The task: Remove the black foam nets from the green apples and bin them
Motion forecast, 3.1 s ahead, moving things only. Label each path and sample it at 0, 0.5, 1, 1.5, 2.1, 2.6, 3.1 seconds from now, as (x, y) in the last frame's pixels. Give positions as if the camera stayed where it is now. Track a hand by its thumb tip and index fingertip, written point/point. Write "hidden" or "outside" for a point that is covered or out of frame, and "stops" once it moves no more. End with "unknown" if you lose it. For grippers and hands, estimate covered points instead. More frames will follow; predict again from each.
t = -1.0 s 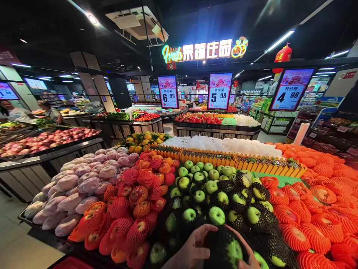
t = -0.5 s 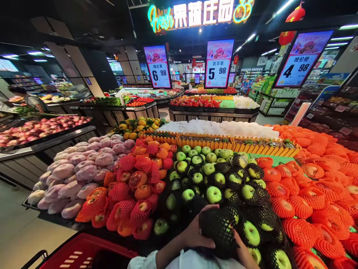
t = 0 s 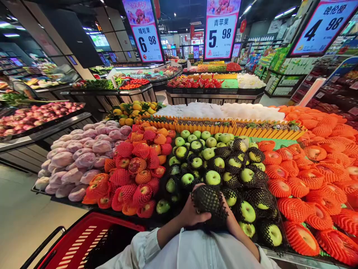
green apple in black foam net: (209, 205) (183, 144) (217, 136) (228, 141) (226, 143) stops
left hand: (211, 214)/(207, 187) (187, 151)/(180, 138) (215, 143)/(216, 130) (222, 147)/(231, 138) (223, 152)/(230, 136) (196, 191)/(199, 194) (211, 197)/(211, 196)
right hand: (223, 202)/(213, 193) (226, 193)/(226, 188) (238, 191)/(236, 189) (241, 190)/(239, 188) (231, 191)/(230, 186) (228, 197)/(227, 193) (230, 205)/(227, 201)

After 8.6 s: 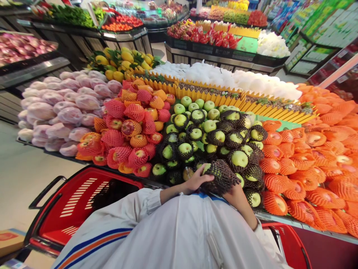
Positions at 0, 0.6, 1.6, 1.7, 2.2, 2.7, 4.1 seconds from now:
green apple: (208, 171) (212, 175) (223, 174) (227, 174) (233, 175) (216, 166) (202, 152)
black foam net: (222, 176) (219, 177) (224, 178) (228, 179) (233, 180) (217, 171) (202, 155)
left hand: (215, 176)/(215, 168) (218, 181)/(215, 167) (223, 173)/(219, 160) (216, 157)/(213, 150) (194, 144)/(194, 142) (203, 153)/(196, 146) (175, 137)/(164, 132)
right hand: (214, 185)/(214, 179) (211, 192)/(219, 165) (215, 183)/(223, 166) (220, 181)/(229, 166) (226, 182)/(237, 167) (211, 172)/(221, 158) (195, 160)/(205, 144)

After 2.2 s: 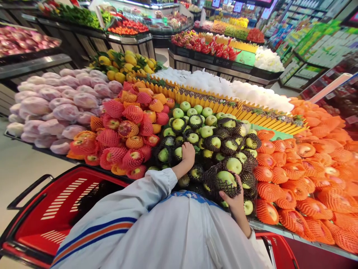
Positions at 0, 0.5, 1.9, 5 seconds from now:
green apple: (227, 182) (211, 172) (197, 157) hidden
black foam net: (227, 187) (211, 177) (198, 160) hidden
left hand: (190, 149)/(190, 147) (198, 158)/(193, 151) (172, 141)/(161, 135) (105, 195)/(103, 197)
right hand: (220, 189)/(231, 174) (205, 178)/(216, 164) (190, 164)/(201, 150) unknown

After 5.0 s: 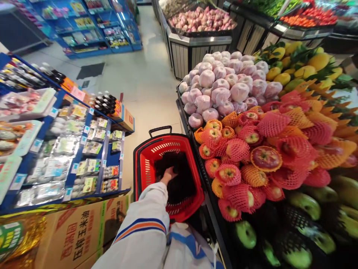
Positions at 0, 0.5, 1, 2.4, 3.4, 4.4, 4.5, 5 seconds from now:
bunch of black foam nets: (169, 164) (193, 178) (309, 243) hidden hidden hidden hidden outside

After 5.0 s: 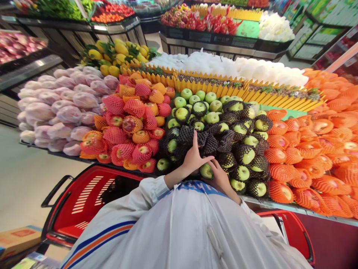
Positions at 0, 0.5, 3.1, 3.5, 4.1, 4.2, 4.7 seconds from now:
green apple: (206, 170) (213, 164) (223, 164) (216, 169) (174, 125) (168, 119) (183, 123)
bunch of black foam nets: (193, 137) (187, 145) stops
black foam net: (209, 144) (214, 153) (217, 170) (214, 176) (182, 124) (175, 120) (188, 127)
left hand: (211, 157)/(194, 132) (205, 166)/(209, 148) (205, 175)/(210, 167) (213, 183)/(210, 166) (182, 131)/(167, 117) (175, 126)/(164, 113) (186, 131)/(181, 115)
right hand: (203, 179)/(205, 159) (207, 169)/(213, 156) (231, 162)/(213, 159) (221, 167)/(218, 163) (211, 171)/(212, 159) (208, 170)/(209, 160) (210, 162)/(211, 155)

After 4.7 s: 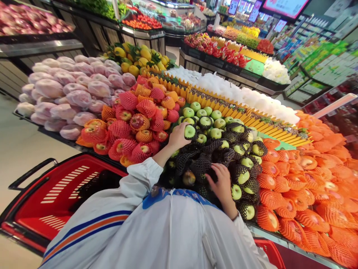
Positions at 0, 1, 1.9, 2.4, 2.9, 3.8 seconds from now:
green apple: (189, 132) (189, 123) stops
bunch of black foam nets: (189, 155) (189, 155) (180, 145) (172, 122) (204, 136) (212, 123)
black foam net: (194, 137) (189, 129) stops
black foam net: (212, 175) (259, 196) (250, 193) (250, 193) (248, 193) (252, 198)
left hand: (190, 140)/(189, 125) (206, 181)/(215, 165) (185, 154)/(188, 150) (175, 126)/(171, 120) (210, 144)/(205, 135) (213, 135)/(211, 130)
right hand: (207, 175)/(210, 168) (264, 192)/(259, 199) (250, 190)/(252, 198) (249, 190)/(252, 198) (248, 189)/(250, 195) (254, 194)/(257, 202)

